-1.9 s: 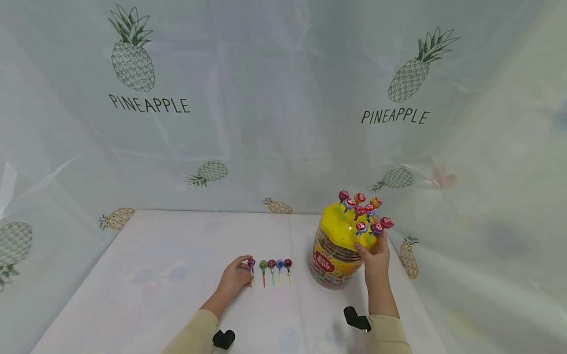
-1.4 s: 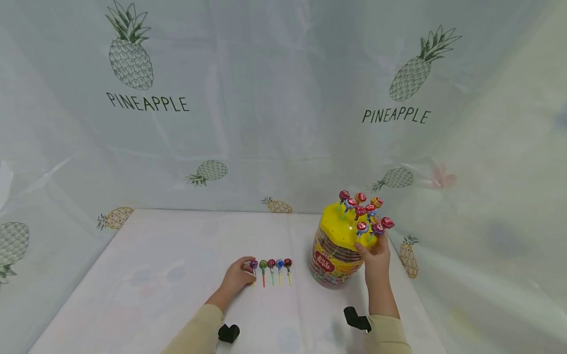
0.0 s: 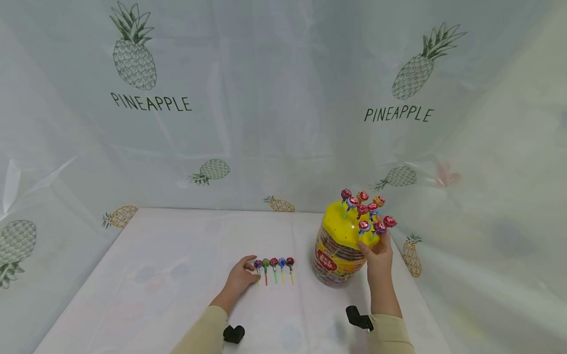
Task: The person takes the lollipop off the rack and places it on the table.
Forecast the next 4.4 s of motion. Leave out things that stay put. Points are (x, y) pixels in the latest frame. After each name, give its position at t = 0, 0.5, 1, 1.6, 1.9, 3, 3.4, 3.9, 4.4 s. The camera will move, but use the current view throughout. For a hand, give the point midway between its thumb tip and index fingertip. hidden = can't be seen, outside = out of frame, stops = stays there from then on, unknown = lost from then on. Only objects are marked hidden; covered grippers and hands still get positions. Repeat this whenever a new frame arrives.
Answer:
dark red lollipop with green stick: (346, 196) (346, 196) (346, 196) (346, 196) (346, 196) (320, 208) (298, 226) (274, 246) (252, 259)
left hand: (258, 270) (276, 243) (313, 223) (342, 207) (350, 202) (325, 215) (302, 234) (278, 253) (254, 264)

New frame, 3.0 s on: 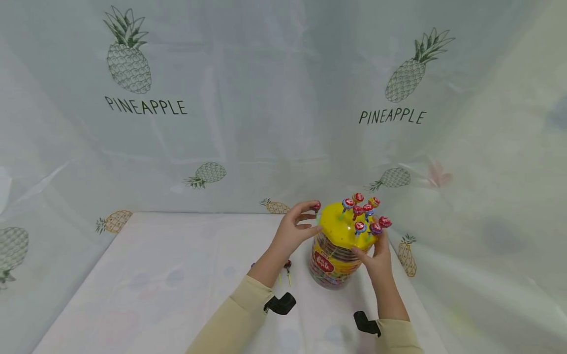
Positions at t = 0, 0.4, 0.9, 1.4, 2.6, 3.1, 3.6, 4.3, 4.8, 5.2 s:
dark red lollipop with green stick: (316, 209) (295, 228) (272, 248) (250, 262) (245, 269) stops
left hand: (322, 216) (299, 236) (276, 255) (252, 266) (246, 274) (247, 275) (248, 275) (248, 262) (284, 236) (315, 222)

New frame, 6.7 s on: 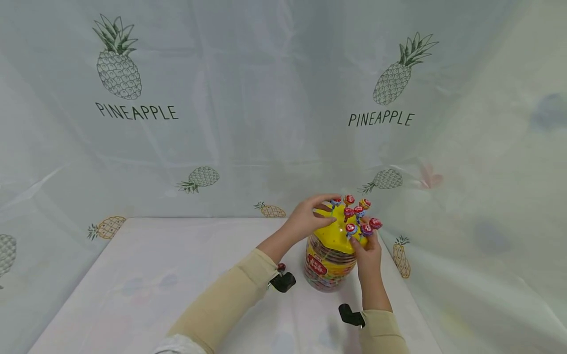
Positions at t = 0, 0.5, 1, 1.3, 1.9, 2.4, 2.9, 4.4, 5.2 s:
blue lollipop with green stick: (336, 203) (306, 207) (269, 228) (252, 245) (236, 263) (229, 275) (230, 274) (231, 273) hidden
left hand: (341, 210) (312, 214) (273, 235) (256, 251) (237, 269) (230, 280) (232, 278) (230, 277) (274, 246)

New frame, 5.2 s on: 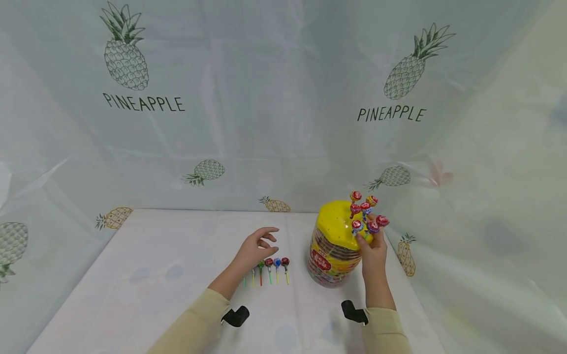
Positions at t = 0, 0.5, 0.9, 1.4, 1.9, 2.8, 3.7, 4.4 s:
orange lollipop with green stick: (356, 198) (356, 198) (356, 198) (356, 198) (357, 199) (327, 208) (296, 262) (287, 281)
left hand: (279, 241) (315, 226) (336, 207) (358, 199) (364, 203) (332, 213) (300, 267) (290, 288)

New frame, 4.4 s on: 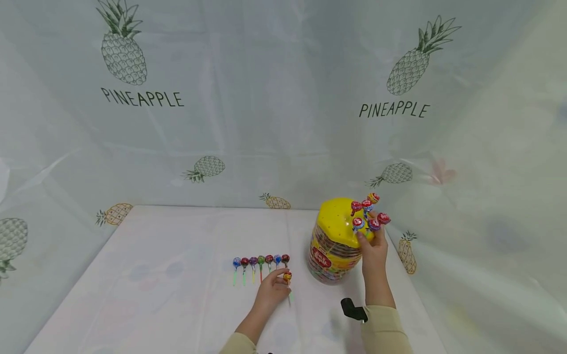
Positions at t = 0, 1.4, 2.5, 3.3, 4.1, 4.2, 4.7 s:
red lollipop with yellow stick: (356, 207) (356, 207) (356, 207) (356, 207) (357, 207) (357, 205) (331, 202)
left hand: (291, 285) (292, 294) (301, 269) (347, 220) (366, 208) (365, 206) (338, 202)

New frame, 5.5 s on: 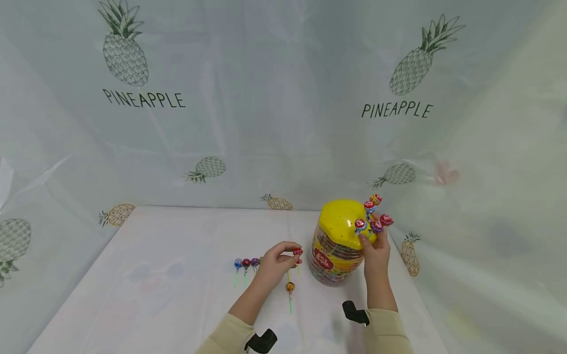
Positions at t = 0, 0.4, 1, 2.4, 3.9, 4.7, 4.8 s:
red lollipop with yellow stick: (298, 255) (279, 270) (275, 284) (281, 288) (283, 291) hidden hidden
left hand: (302, 255) (283, 274) (277, 290) (285, 293) (342, 236) (364, 230) (365, 230)

